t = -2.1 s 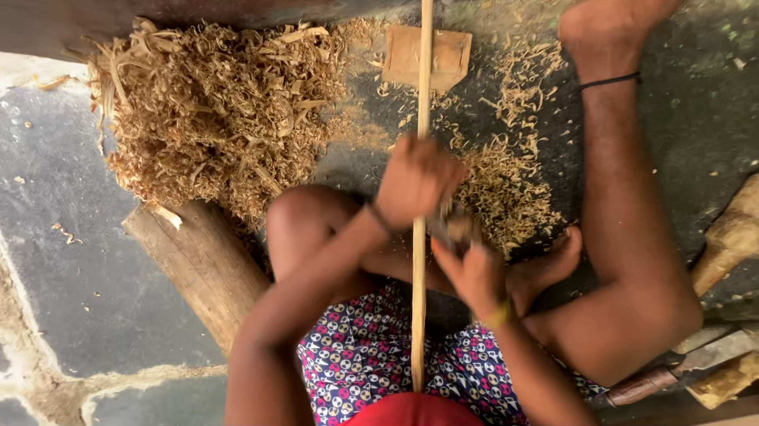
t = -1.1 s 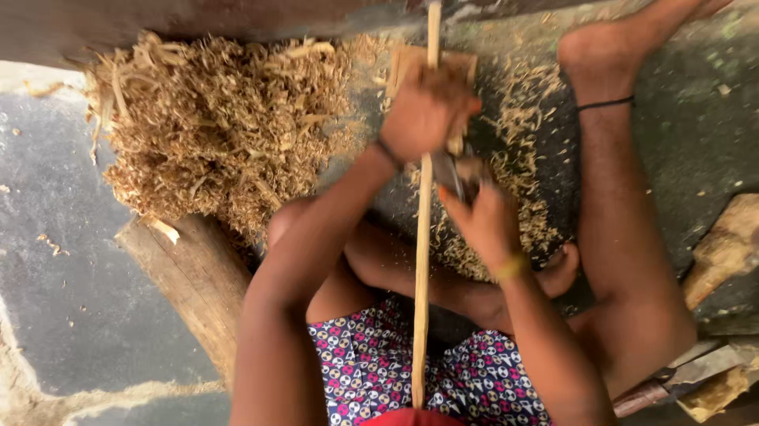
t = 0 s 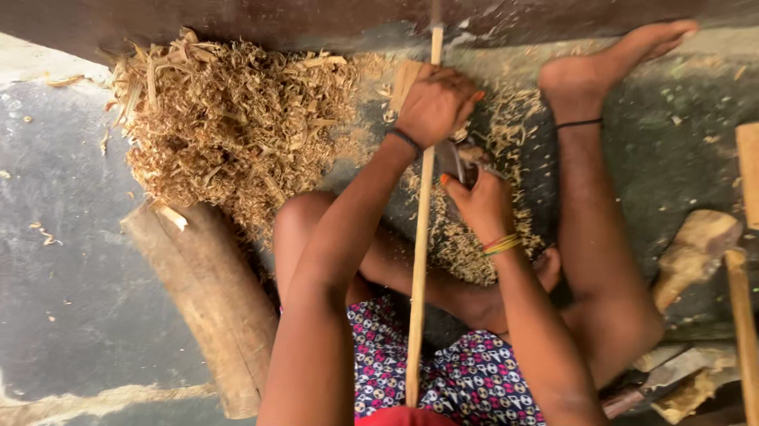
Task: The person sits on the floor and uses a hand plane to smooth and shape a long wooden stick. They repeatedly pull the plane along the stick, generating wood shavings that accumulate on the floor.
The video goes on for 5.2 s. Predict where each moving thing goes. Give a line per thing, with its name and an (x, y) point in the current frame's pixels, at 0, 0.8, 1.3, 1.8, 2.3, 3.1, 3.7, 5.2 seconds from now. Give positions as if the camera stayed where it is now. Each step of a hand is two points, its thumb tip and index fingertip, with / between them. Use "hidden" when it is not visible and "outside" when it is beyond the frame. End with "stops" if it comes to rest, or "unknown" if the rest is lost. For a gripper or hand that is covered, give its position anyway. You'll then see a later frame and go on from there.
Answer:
metal hand plane: (457, 156) (446, 187) (443, 308) (444, 183) (432, 290) (437, 274) (447, 138) (501, 317)
left hand: (479, 95)/(476, 87) (458, 133)/(451, 134) (464, 262)/(446, 264) (475, 125)/(473, 124) (452, 241)/(441, 240) (458, 229)/(455, 225) (472, 84)/(466, 79) (510, 275)/(514, 256)
right hand: (441, 176)/(464, 177) (438, 216)/(461, 200) (422, 321)/(446, 306) (429, 203)/(452, 195) (418, 306)/(438, 293) (420, 295)/(438, 284) (438, 162)/(456, 152) (520, 317)/(465, 331)

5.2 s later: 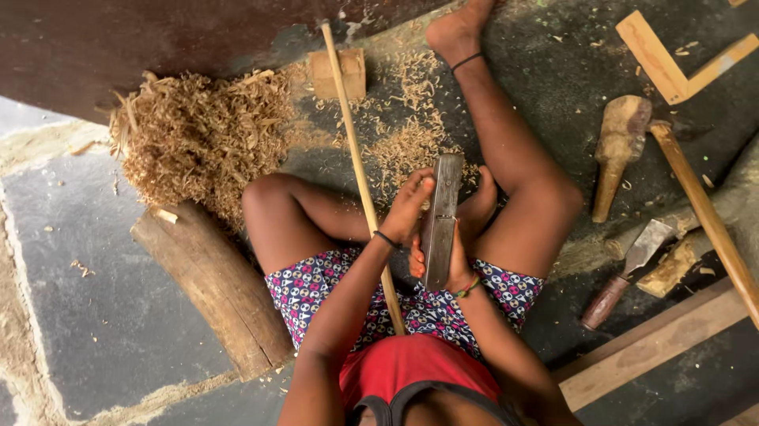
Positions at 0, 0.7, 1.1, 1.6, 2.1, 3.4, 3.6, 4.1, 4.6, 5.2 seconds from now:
metal hand plane: (442, 221) (443, 223) (442, 223) (442, 223) (440, 220) (487, 204) (442, 223) (429, 217) (398, 201) (373, 209)
left hand: (432, 179)/(439, 170) (430, 205)/(436, 199) (426, 198)/(433, 203) (428, 210)/(435, 219) (428, 211)/(433, 222) (381, 234)/(393, 235) (382, 233)/(391, 236) (384, 238)/(388, 242) (345, 203)/(336, 194) (378, 167)/(372, 156)
right hand: (460, 219)/(417, 243) (463, 220)/(419, 245) (462, 221)/(418, 247) (462, 223)/(418, 251) (461, 219)/(417, 247) (482, 246)/(451, 228) (444, 236)/(421, 237) (423, 242)/(423, 224) (393, 227)/(414, 207) (374, 234)/(390, 204)

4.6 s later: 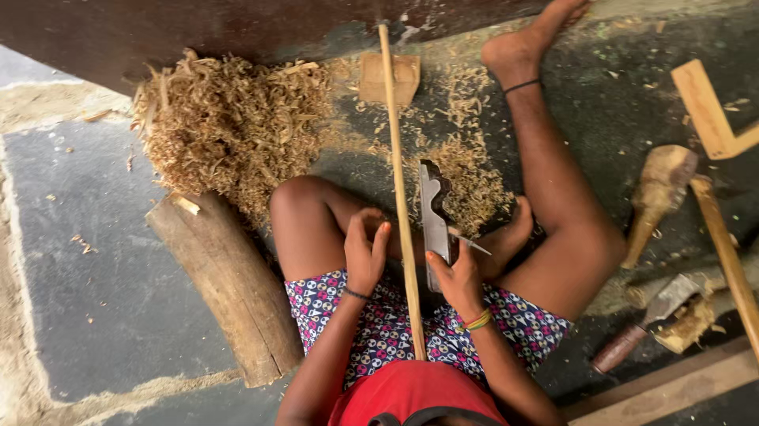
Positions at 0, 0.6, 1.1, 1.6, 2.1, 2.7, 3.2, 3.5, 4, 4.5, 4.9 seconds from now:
metal hand plane: (435, 225) (413, 233) (407, 221) (413, 244) (407, 205) (419, 276) (411, 162) (409, 207) (407, 220) (416, 168) (419, 278)
left hand: (385, 223)/(376, 212) (424, 190)/(420, 177) (414, 185)/(408, 176) (416, 209)/(414, 202) (412, 169)/(408, 163) (425, 235)/(424, 227) (423, 113)/(416, 115) (413, 169)/(409, 169) (414, 182)/(404, 180) (425, 117)/(422, 119) (425, 232)/(419, 233)
right hand: (427, 252)/(451, 233) (409, 259)/(430, 229) (407, 259)/(426, 224) (410, 271)/(430, 236) (406, 232)/(423, 195) (419, 304)/(436, 270) (408, 185)/(428, 145) (408, 235)/(429, 198) (406, 251)/(422, 214) (414, 192)/(439, 152) (415, 302)/(434, 269)

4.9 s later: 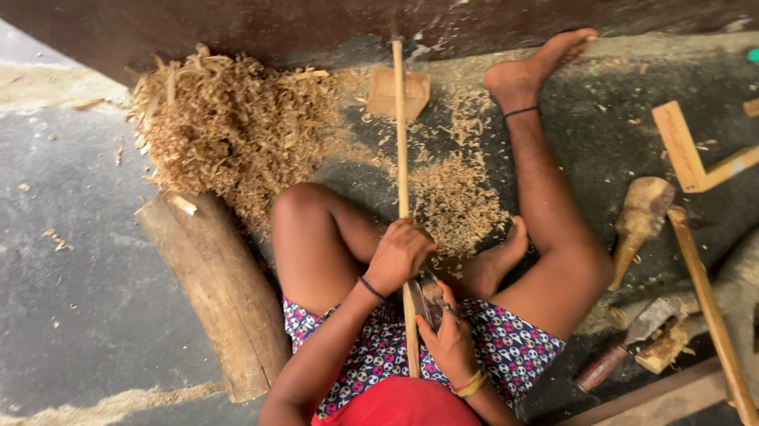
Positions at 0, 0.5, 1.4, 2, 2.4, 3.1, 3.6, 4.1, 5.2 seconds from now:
metal hand plane: (425, 290) (414, 170) (414, 276) (415, 166) (428, 291) (419, 156) (426, 289) (417, 214) (427, 267)
left hand: (432, 244)/(425, 244) (419, 123)/(414, 127) (413, 234)/(412, 231) (419, 118)/(421, 120) (437, 237)/(428, 241) (432, 105)/(425, 108) (433, 241)/(423, 244) (420, 170)/(418, 173) (433, 217)/(429, 217)
right hand: (419, 314)/(439, 281) (411, 193)/(431, 154) (408, 298)/(428, 264) (410, 191)/(436, 153) (421, 312)/(442, 278) (417, 179)/(438, 144) (421, 311)/(441, 276) (411, 238)/(436, 203) (420, 281)/(439, 264)

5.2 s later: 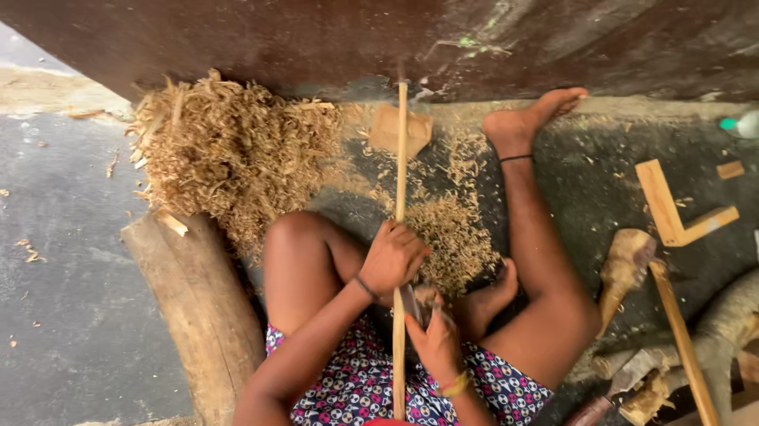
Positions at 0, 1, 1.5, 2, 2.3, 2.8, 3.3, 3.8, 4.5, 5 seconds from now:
metal hand plane: (415, 299) (427, 175) (419, 253) (391, 262) (434, 275) (498, 275) (486, 281) (475, 281) (449, 288) (438, 282)
left hand: (425, 250)/(421, 250) (396, 171)/(392, 151) (410, 225)/(422, 214) (382, 225)/(393, 221) (426, 239)/(438, 238) (486, 248)/(486, 230) (464, 276)/(467, 255) (454, 272)/(466, 262) (435, 268)/(455, 265) (447, 273)/(441, 257)
right hand: (406, 313)/(426, 297) (426, 190)/(431, 174) (461, 289)/(408, 269) (438, 269)/(386, 275) (464, 282)/(424, 292) (519, 293)/(478, 305) (520, 307)/(470, 313) (505, 306)/(453, 311) (471, 312)/(426, 309) (436, 311)/(428, 299)

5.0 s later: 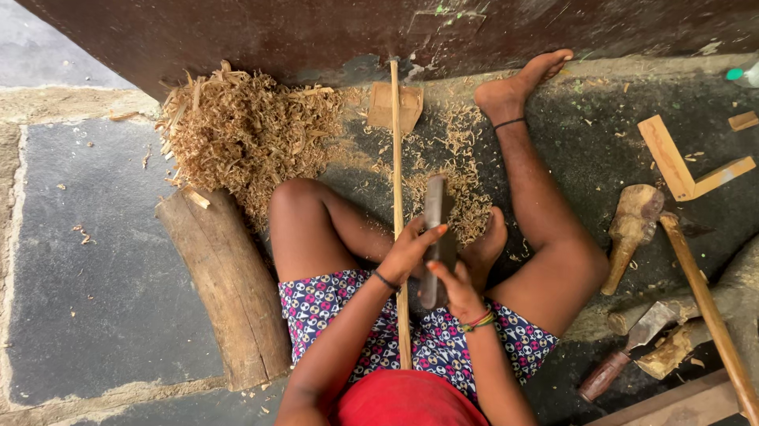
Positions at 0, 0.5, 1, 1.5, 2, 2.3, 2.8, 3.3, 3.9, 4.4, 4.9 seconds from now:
metal hand plane: (434, 240) (397, 235) (399, 234) (400, 232) (437, 249) (437, 251) (434, 242) (415, 242) (405, 175) (417, 265) (408, 138)
left hand: (440, 228)/(437, 219) (370, 220)/(350, 200) (398, 217)/(407, 219) (388, 228)/(399, 227) (403, 254)/(407, 259) (416, 257)/(412, 260) (405, 251)/(399, 250) (426, 205)/(422, 184) (416, 125)/(415, 128) (431, 221)/(424, 221) (416, 93)/(410, 101)
right hand: (433, 265)/(428, 258) (395, 271)/(418, 247) (395, 279)/(416, 256) (398, 274)/(423, 238) (432, 271)/(446, 252) (434, 272)/(445, 252) (429, 263)/(443, 244) (405, 266)/(427, 240) (399, 197)/(417, 182) (412, 287)/(437, 258) (406, 157)/(425, 132)

